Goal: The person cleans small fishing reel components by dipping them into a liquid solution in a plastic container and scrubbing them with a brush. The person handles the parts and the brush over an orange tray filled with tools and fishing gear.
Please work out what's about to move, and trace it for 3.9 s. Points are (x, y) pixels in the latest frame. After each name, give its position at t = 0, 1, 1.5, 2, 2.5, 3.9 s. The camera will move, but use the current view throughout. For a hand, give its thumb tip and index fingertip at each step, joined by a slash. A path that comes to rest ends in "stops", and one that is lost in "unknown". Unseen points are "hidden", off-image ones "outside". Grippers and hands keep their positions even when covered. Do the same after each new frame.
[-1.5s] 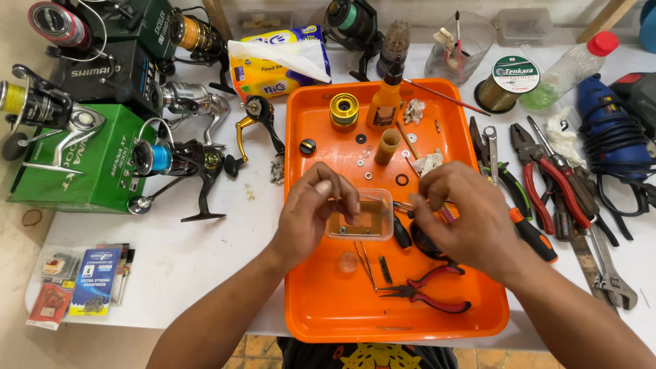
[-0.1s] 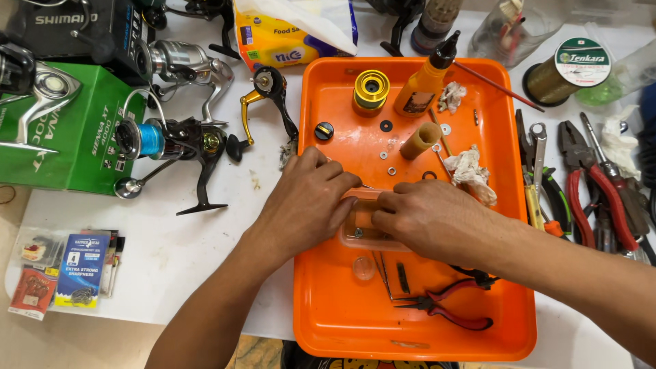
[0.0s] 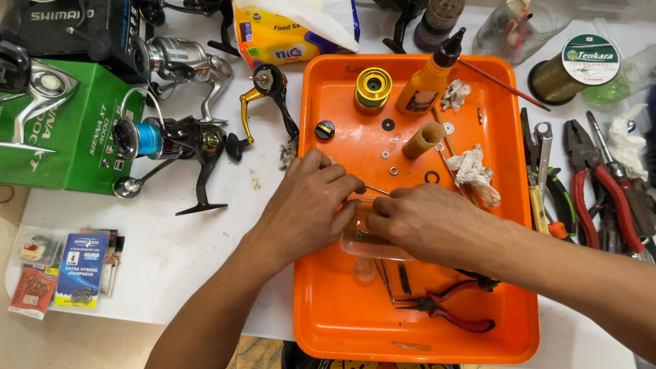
small metal bearing: hidden hidden hidden (392, 223) (393, 224) (365, 234)
left hand: (356, 203)/(355, 192) (357, 204)/(356, 197) (357, 204)/(356, 194) (397, 233)/(388, 224) (393, 226)/(379, 226) (365, 278)/(365, 234)
right hand: (389, 226)/(387, 228) (386, 233)/(378, 234) (377, 243)/(386, 234) (396, 223)/(399, 227) (398, 222)/(399, 221) (461, 159)/(468, 155)

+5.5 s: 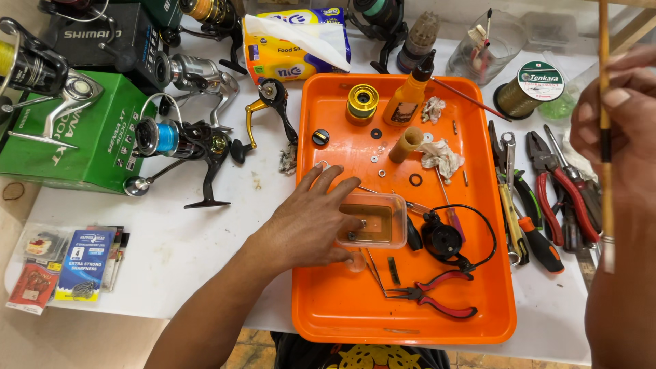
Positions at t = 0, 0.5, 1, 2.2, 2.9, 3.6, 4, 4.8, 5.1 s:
long wooden paintbrush: (605, 128) (528, 150) (458, 156) (470, 196) (466, 208) stops
left hand: (358, 264)/(357, 232) (363, 267)/(360, 229) (359, 267)/(360, 230) (367, 268)/(366, 228) (367, 265)/(368, 227) (367, 264)/(366, 230) (368, 264)/(364, 229) (367, 261)/(372, 227) (367, 263)/(369, 227)
right hand: (606, 98)/(605, 72) (461, 181)/(446, 183) (464, 182)/(468, 106) (404, 210)/(395, 208) (397, 218)/(391, 214) stops

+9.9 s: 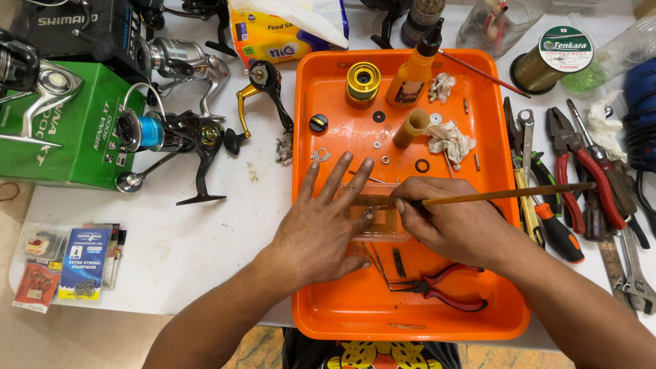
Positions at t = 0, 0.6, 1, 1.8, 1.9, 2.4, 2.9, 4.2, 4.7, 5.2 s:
long wooden paintbrush: (484, 196) (481, 195) (482, 188) (481, 191) (481, 190) (486, 190) (478, 191) (482, 178) (485, 185) (490, 190)

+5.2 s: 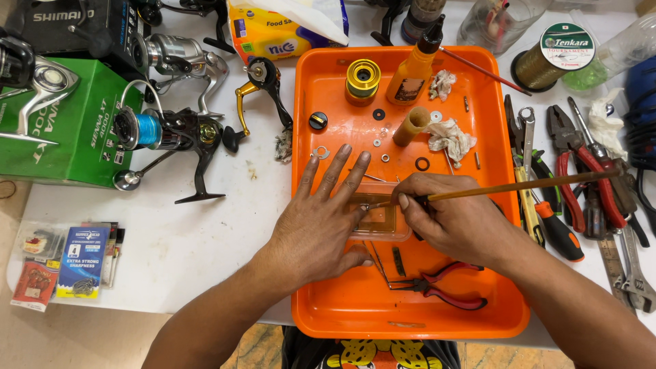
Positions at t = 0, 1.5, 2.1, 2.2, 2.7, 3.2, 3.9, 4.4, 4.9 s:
long wooden paintbrush: (490, 190) (482, 193) (484, 193) (482, 193) (485, 185) (484, 190) (482, 195) (481, 195) (520, 182)
right hand: (403, 197)/(398, 199) (399, 199)/(396, 200) (402, 199)/(398, 199) (401, 199)/(397, 200) (405, 196)/(402, 200) (402, 198)/(398, 200) (403, 202)/(399, 203) (401, 205)/(397, 206) (424, 191)/(416, 197)

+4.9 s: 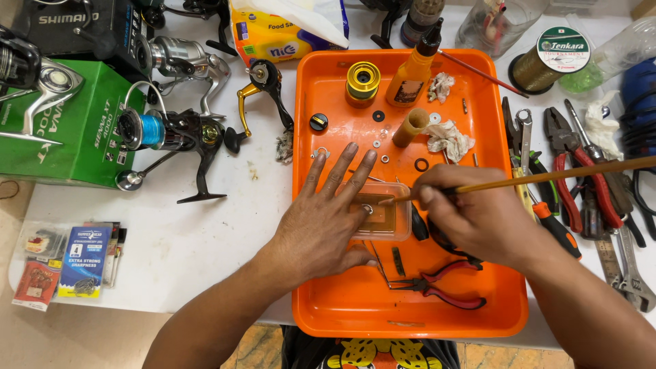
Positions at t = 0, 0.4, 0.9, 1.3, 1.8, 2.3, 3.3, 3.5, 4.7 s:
long wooden paintbrush: (518, 181) (557, 185) (549, 176) (521, 157) (453, 251) (429, 275) (434, 282) (436, 282) (400, 242)
small metal bearing: (367, 209) (371, 208) hidden hidden hidden hidden (399, 205) (400, 207) (366, 178)
left hand: (376, 263)/(361, 217) (373, 208)/(364, 211) (372, 203)/(381, 207) (373, 203)/(360, 206) (358, 207)/(355, 205) (359, 207)/(352, 209) (399, 212)/(398, 201) (399, 216)/(398, 204) (362, 180)/(345, 187)
right hand: (423, 190)/(416, 197) (499, 174)/(482, 182) (514, 127)/(506, 115) (499, 116)/(492, 108) (441, 226)/(421, 206) (419, 250)/(402, 236) (399, 212)/(402, 206) (398, 212)/(402, 209) (465, 203)/(475, 208)

